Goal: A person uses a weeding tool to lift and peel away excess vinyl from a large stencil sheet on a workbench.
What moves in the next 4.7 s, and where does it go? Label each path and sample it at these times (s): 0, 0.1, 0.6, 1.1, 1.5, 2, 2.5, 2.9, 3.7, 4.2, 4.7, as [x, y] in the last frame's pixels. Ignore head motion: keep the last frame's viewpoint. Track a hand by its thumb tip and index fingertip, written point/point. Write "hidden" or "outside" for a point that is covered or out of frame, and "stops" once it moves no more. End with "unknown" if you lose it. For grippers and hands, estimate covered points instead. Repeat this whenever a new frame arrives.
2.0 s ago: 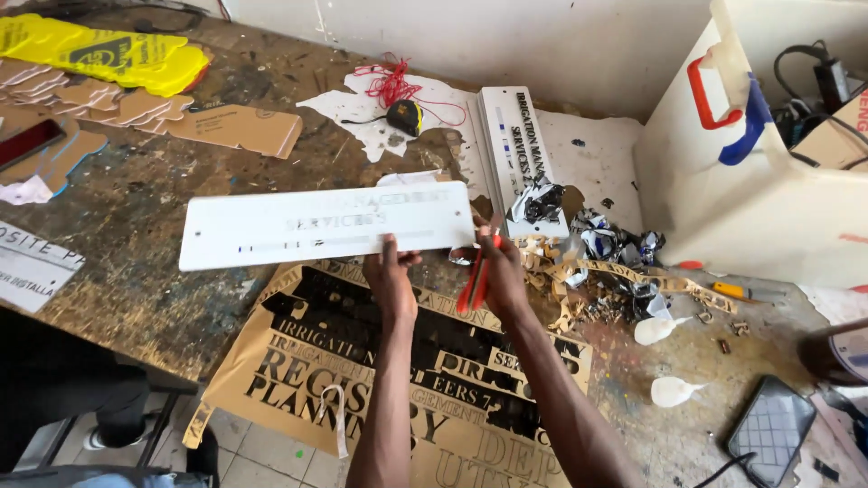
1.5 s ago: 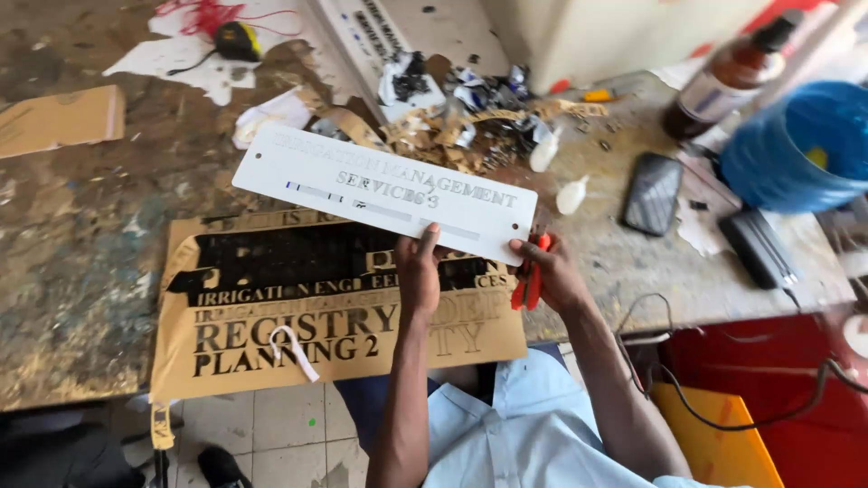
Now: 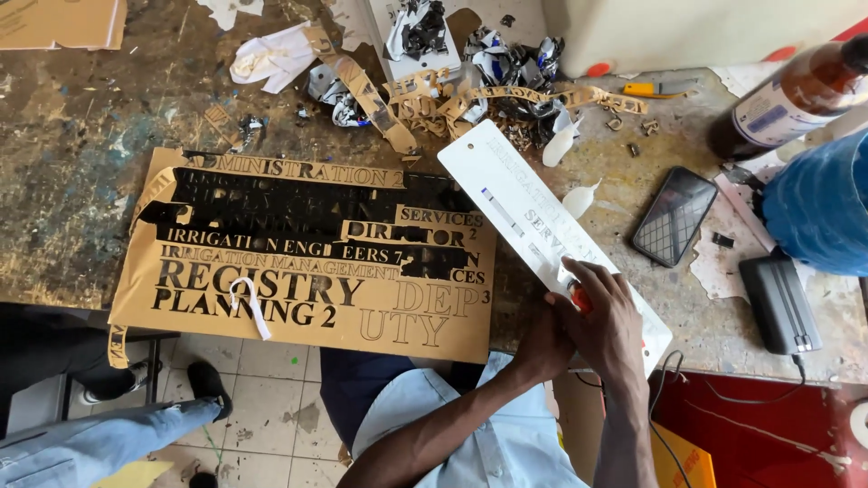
white lettered sign plate: [553, 247] [551, 246] [557, 238] [559, 256] [559, 260] [586, 287] [570, 277] [568, 266] stops
red utility knife: [580, 297] [588, 298] [582, 285] [579, 286] [576, 289] [608, 316] [569, 303] [531, 294] [421, 286] [423, 288] [424, 294]
left hand: [555, 303]/[576, 315] [575, 323]/[579, 331] [585, 317]/[577, 308] [502, 217]/[495, 188] [486, 192]/[483, 166] [481, 204]/[466, 159] [455, 223]/[456, 181] [426, 284]/[426, 246] [275, 306]/[278, 279] [303, 310]/[308, 290] [320, 303]/[323, 289]
right hand: [548, 298]/[565, 260] [548, 298]/[563, 256] [559, 281]/[554, 249] [541, 284]/[550, 257] [534, 289]/[545, 260] [572, 313]/[574, 297] [532, 300]/[538, 278] [502, 288]/[511, 260] [400, 292]/[395, 262] [403, 300]/[396, 251] [413, 312]/[396, 264]

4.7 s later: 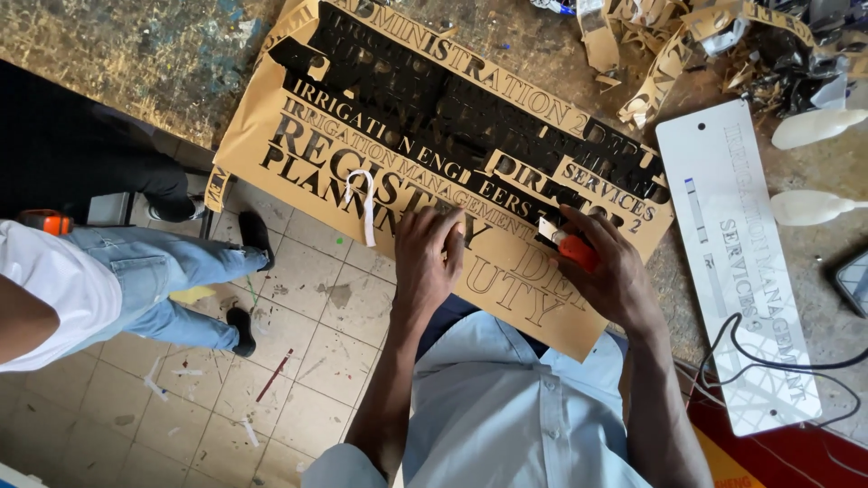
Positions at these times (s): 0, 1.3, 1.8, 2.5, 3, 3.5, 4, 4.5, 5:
red utility knife: [579, 252] [589, 255] [645, 242] [643, 240] [647, 246] [676, 265] [781, 379] [802, 376] [703, 299]
left hand: [458, 222]/[466, 207] [465, 224]/[472, 214] [476, 232]/[479, 211] [527, 252]/[527, 222] [544, 265]/[543, 240] [570, 280]/[573, 258] [738, 355]/[780, 331] [748, 365]/[776, 316] [672, 297]/[679, 262]
right hand: [555, 265]/[560, 208] [580, 278]/[596, 232] [647, 246]/[645, 222] [641, 245]/[644, 220] [652, 249]/[650, 225] [696, 273]/[676, 245] [824, 387]/[810, 345] [841, 391]/[829, 356] [720, 302]/[706, 278]

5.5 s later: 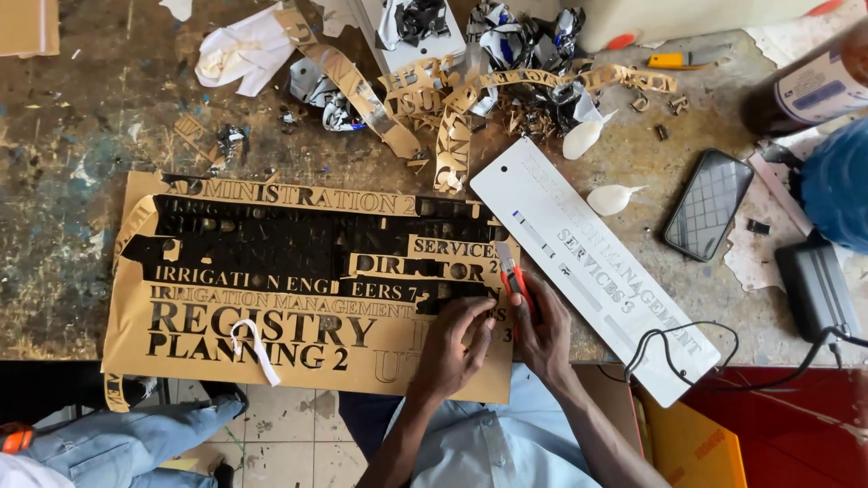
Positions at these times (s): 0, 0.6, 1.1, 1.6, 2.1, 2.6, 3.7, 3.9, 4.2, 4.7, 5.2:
red utility knife: [515, 287] [510, 298] [498, 308] [460, 320] [457, 319] [455, 327] [342, 328] [321, 322] [309, 322] stops
left hand: [490, 323]/[494, 303] [475, 327]/[485, 310] [352, 333]/[356, 317] [392, 333]/[394, 313] [428, 342]/[420, 313] [423, 344]/[419, 318] [277, 325]/[267, 308] [235, 316]/[219, 299] [189, 302]/[154, 266] [163, 314]/[161, 301] [161, 301]/[94, 295]
right hand: [515, 299]/[517, 274] [506, 299]/[507, 278] [497, 303]/[496, 274] [455, 317]/[454, 284] [452, 317]/[452, 285] [444, 322]/[444, 293] [334, 346]/[313, 310] [312, 340]/[298, 305] [297, 341]/[295, 304] [303, 331]/[303, 297] [295, 336]/[303, 298]

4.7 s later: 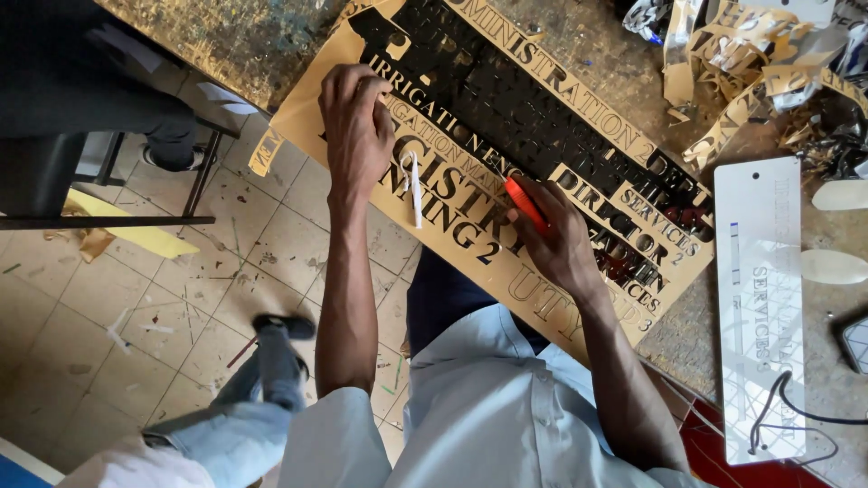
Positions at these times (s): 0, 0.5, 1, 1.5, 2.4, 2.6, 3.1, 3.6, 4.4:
red utility knife: [525, 203] [524, 206] [490, 193] [367, 120] [411, 143] [405, 140] [380, 157] [364, 156] [375, 175]
left hand: [372, 111]/[387, 96] [347, 96]/[308, 47] [326, 88]/[333, 69] [329, 62]/[325, 62] [319, 67]/[321, 69] [318, 64]/[320, 68] [331, 60]/[321, 82] [326, 56]/[320, 80] [284, 53]/[296, 75]
right hand: [512, 213]/[515, 180] [510, 214]/[513, 181] [484, 204]/[483, 171] [373, 130]/[351, 95] [406, 142]/[409, 107] [395, 148]/[398, 110] [370, 135]/[366, 107] [358, 127]/[355, 108] [359, 155]/[352, 130]

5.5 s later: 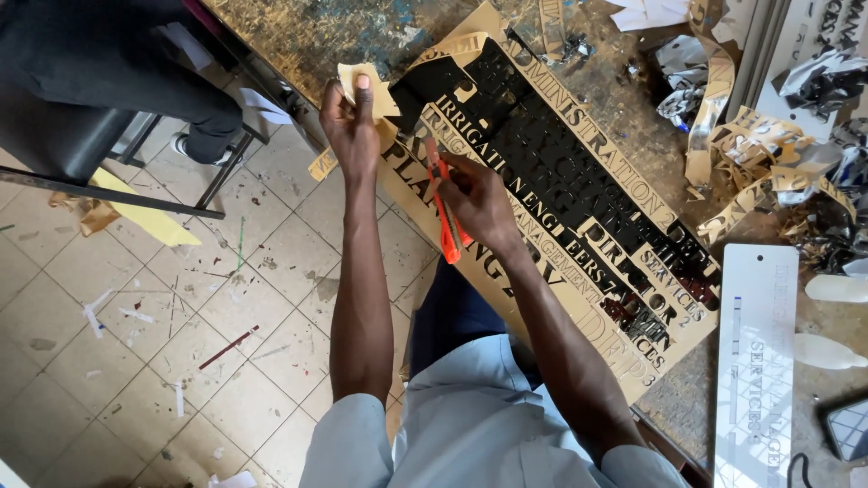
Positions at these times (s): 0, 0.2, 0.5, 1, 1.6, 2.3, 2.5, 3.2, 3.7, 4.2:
red utility knife: [445, 206] [427, 222] [473, 212] [503, 202] [488, 184] [472, 161] [481, 154] [559, 178] [603, 224] [670, 276]
tan vinyl strip with letter cutouts: hidden hidden hidden hidden [472, 164] [444, 151] [455, 150] [513, 181] [549, 221] [599, 250]
left hand: [363, 79]/[367, 96] [346, 78]/[354, 91] [349, 99]/[305, 70] [435, 135]/[449, 117] [430, 142]/[434, 112] [437, 141]/[447, 125] [442, 141]/[452, 112] [474, 155]/[469, 140] [475, 159]/[471, 146] [473, 159]/[470, 149]
right hand: [441, 179]/[439, 155] [410, 199]/[398, 208] [465, 186]/[462, 154] [504, 177]/[501, 149] [465, 184]/[471, 157] [456, 159]/[454, 129] [462, 151]/[465, 128] [533, 169]/[547, 149] [581, 219]/[594, 198] [669, 259]/[688, 244]

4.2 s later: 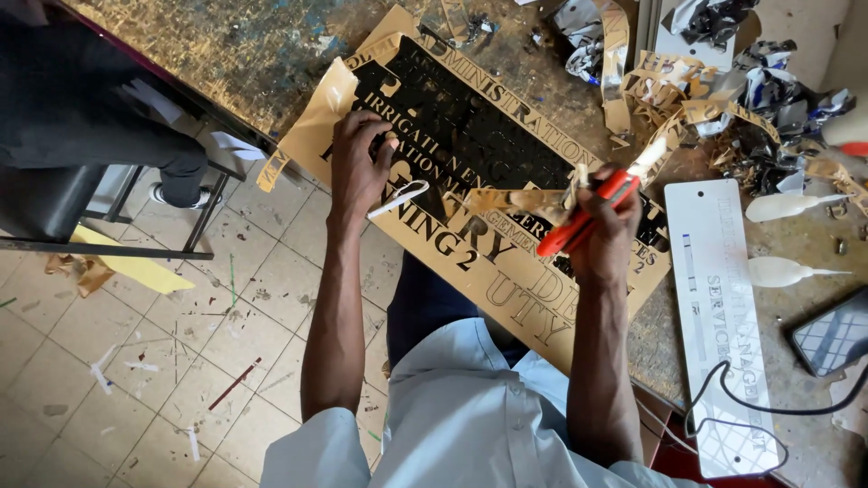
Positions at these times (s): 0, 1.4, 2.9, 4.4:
red utility knife: [590, 213] [777, 329] [640, 301] [622, 288]
tan vinyl strip with letter cutouts: [522, 202] [644, 280] [595, 265] [596, 252]
left hand: [395, 140]/[390, 131] [399, 135]/[395, 126] [566, 244]/[570, 239] [566, 241]/[572, 237]
right hand: [584, 196]/[601, 179] [800, 318]/[820, 320] [605, 285]/[609, 269] [582, 293]/[580, 274]

